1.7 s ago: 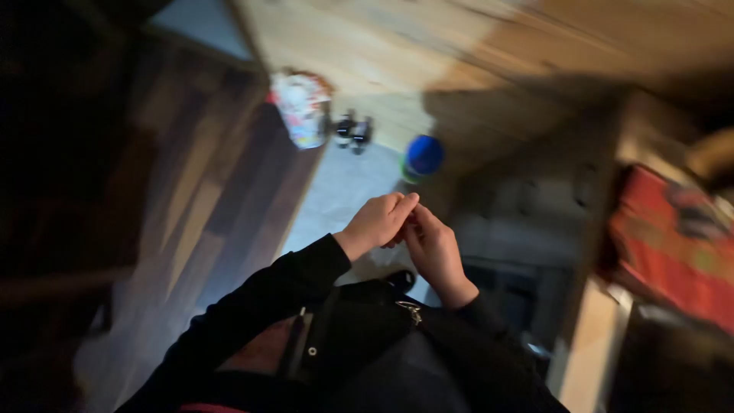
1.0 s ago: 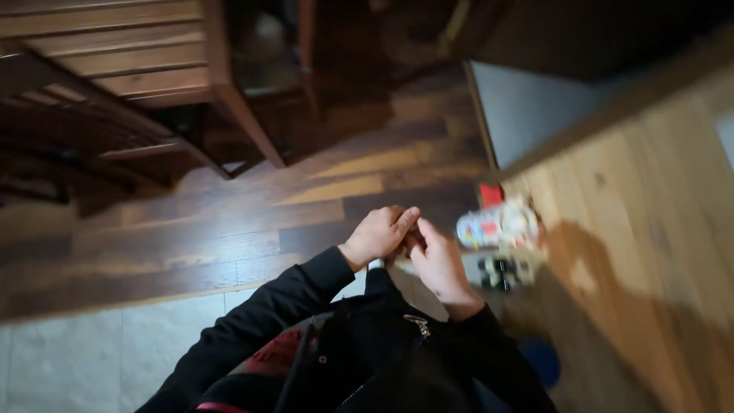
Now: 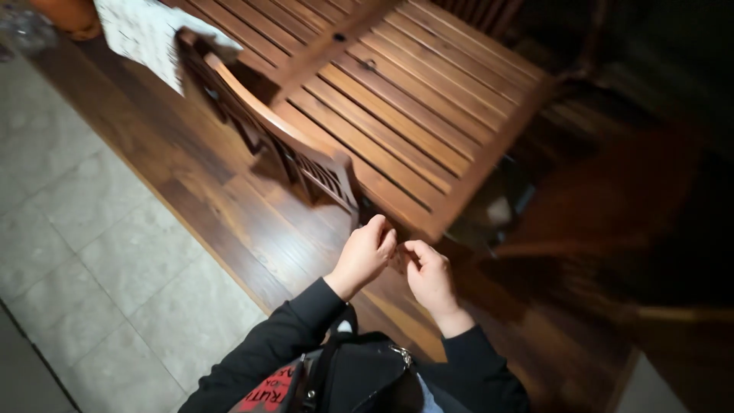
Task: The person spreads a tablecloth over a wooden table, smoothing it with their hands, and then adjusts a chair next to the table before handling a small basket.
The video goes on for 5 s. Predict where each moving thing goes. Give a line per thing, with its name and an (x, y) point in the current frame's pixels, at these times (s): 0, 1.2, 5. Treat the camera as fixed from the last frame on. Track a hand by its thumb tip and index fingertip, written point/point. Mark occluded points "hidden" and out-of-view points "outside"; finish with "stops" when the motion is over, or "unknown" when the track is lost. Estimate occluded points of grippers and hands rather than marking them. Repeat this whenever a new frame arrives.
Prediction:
white tablecloth with black script: (147, 32) (147, 32) outside
small dark object: (369, 64) (362, 42) hidden
left hand: (393, 231)/(391, 236) (309, 94)/(310, 107) (279, 332)/(277, 325)
right hand: (405, 254)/(401, 243) (363, 71)/(360, 65) outside

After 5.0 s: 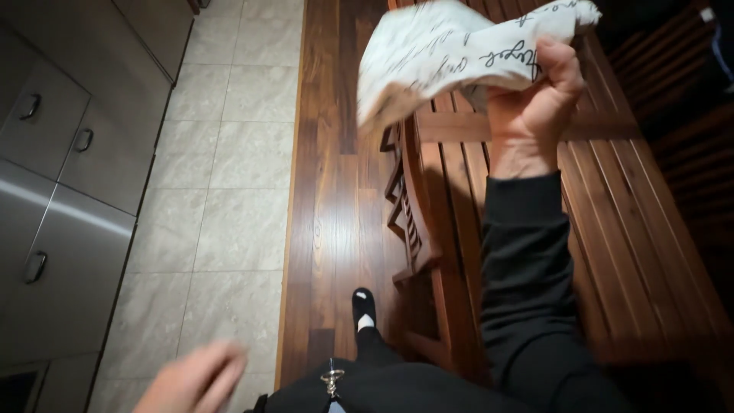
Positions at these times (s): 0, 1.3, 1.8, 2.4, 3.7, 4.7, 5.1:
white tablecloth with black script: (459, 55) outside outside outside outside outside outside
left hand: (249, 359)/(255, 347) outside outside outside outside outside outside
right hand: (536, 51)/(538, 33) outside outside outside outside outside outside

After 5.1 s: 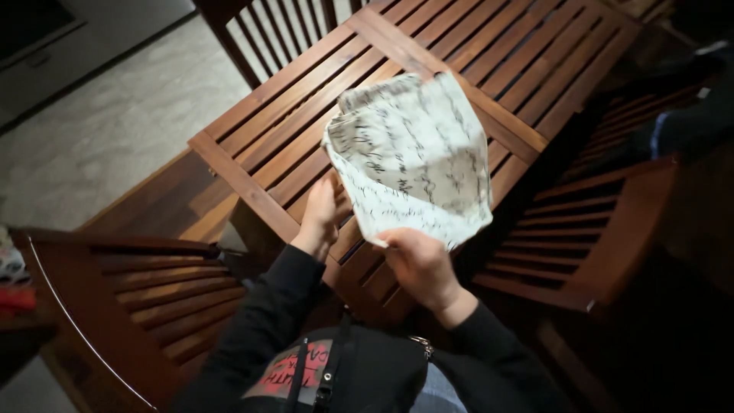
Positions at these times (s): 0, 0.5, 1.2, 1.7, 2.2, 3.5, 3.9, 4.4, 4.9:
white tablecloth with black script: (411, 161) (369, 181) (360, 190) (415, 130) (411, 182) (388, 165) (381, 160) (386, 184) (390, 188)
left hand: (332, 170)/(343, 176) (329, 214)/(318, 212) (304, 192)/(299, 196) (288, 173)/(288, 181) (313, 235)/(295, 233) (220, 225)/(222, 218) (201, 226)/(203, 230) (313, 207)/(303, 195) (394, 216)/(389, 208)
right hand: (379, 246)/(380, 245) (362, 239)/(371, 242) (405, 146)/(411, 146) (562, 93)/(568, 91) (524, 193)/(534, 193) (466, 78)/(468, 73) (515, 64)/(520, 66) (465, 164)/(479, 164) (467, 203)/(477, 206)

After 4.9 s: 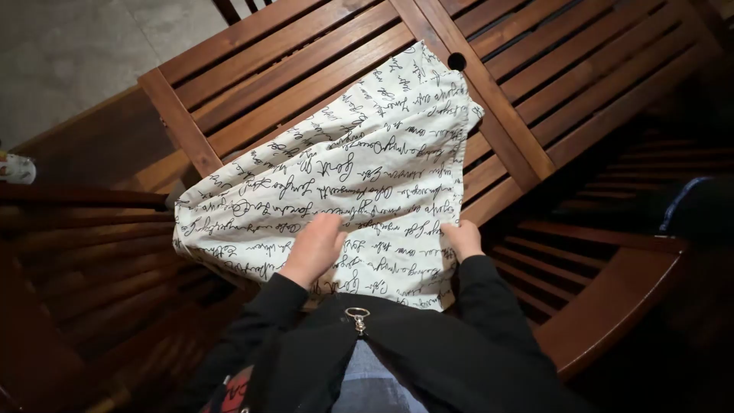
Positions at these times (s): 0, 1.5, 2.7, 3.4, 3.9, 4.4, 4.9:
white tablecloth with black script: (356, 195) (357, 192) (347, 187) (348, 171) (352, 161) (366, 148) (375, 150)
left hand: (347, 235)/(344, 224) (320, 212)/(324, 202) (286, 166)/(248, 160) (286, 147)/(280, 150) (187, 137)/(177, 141) (192, 200)/(194, 211) (239, 204)/(242, 227)
right hand: (438, 229)/(451, 231) (441, 214)/(442, 210) (409, 142)/(439, 125) (434, 146)/(437, 139) (546, 101)/(540, 86) (543, 115)/(576, 103) (482, 218)/(471, 245)

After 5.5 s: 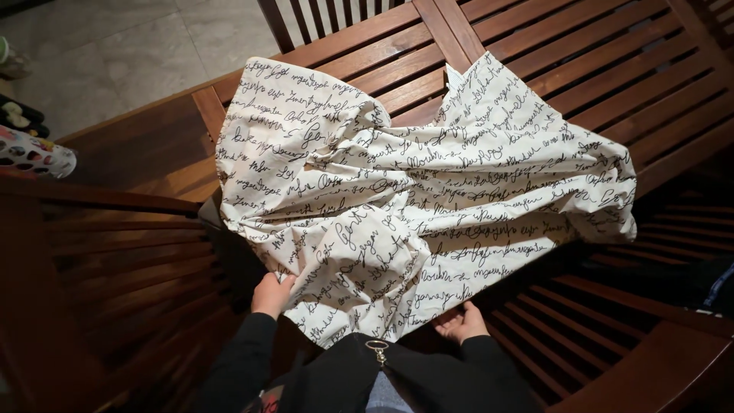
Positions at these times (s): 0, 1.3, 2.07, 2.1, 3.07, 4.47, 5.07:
white tablecloth with black script: (407, 201) (400, 224) (420, 185) (422, 183) (415, 157) (435, 162) (429, 156)
left hand: (293, 275)/(280, 285) (212, 272)/(197, 262) (321, 181)/(306, 153) (319, 180)/(304, 152) (324, 178)/(309, 159) (319, 189)/(308, 166) (319, 189)/(308, 165)
right hand: (466, 300)/(455, 313) (513, 306)/(534, 311) (472, 139)/(483, 148) (476, 134)/(488, 146) (556, 18)/(558, 19) (514, 171)/(544, 166) (465, 166)/(494, 152)

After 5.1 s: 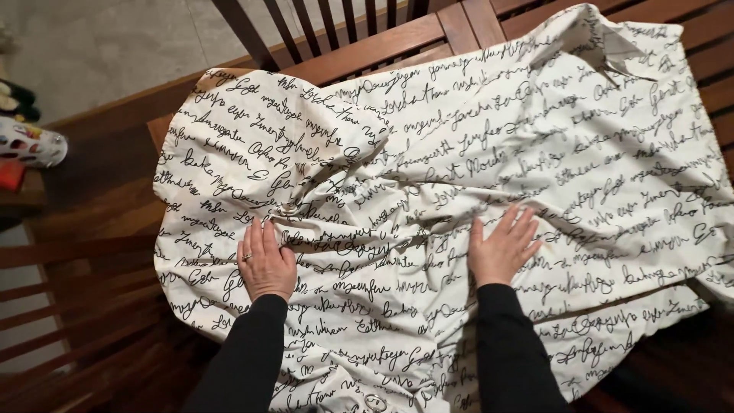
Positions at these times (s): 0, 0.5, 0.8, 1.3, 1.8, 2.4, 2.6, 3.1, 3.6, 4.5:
white tablecloth with black script: (424, 218) (415, 215) (409, 214) (403, 207) (404, 210) (387, 206) (383, 208) (393, 217) (382, 216) (365, 249)
left hand: (283, 249)/(268, 221) (280, 250)/(265, 222) (279, 249)/(263, 221) (279, 251)/(263, 222) (278, 250)/(262, 223) (274, 251)/(256, 223) (275, 253)/(253, 226) (233, 193)/(213, 175) (211, 218)/(175, 213) (228, 236)/(199, 226)
right hand: (475, 221)/(516, 205) (478, 217)/(519, 201) (490, 211)/(521, 198) (390, 175)/(423, 153) (410, 155)/(446, 132) (411, 162)/(448, 142) (423, 206)/(465, 188) (434, 209)/(474, 197) (435, 211)/(475, 196) (466, 246)/(499, 233)

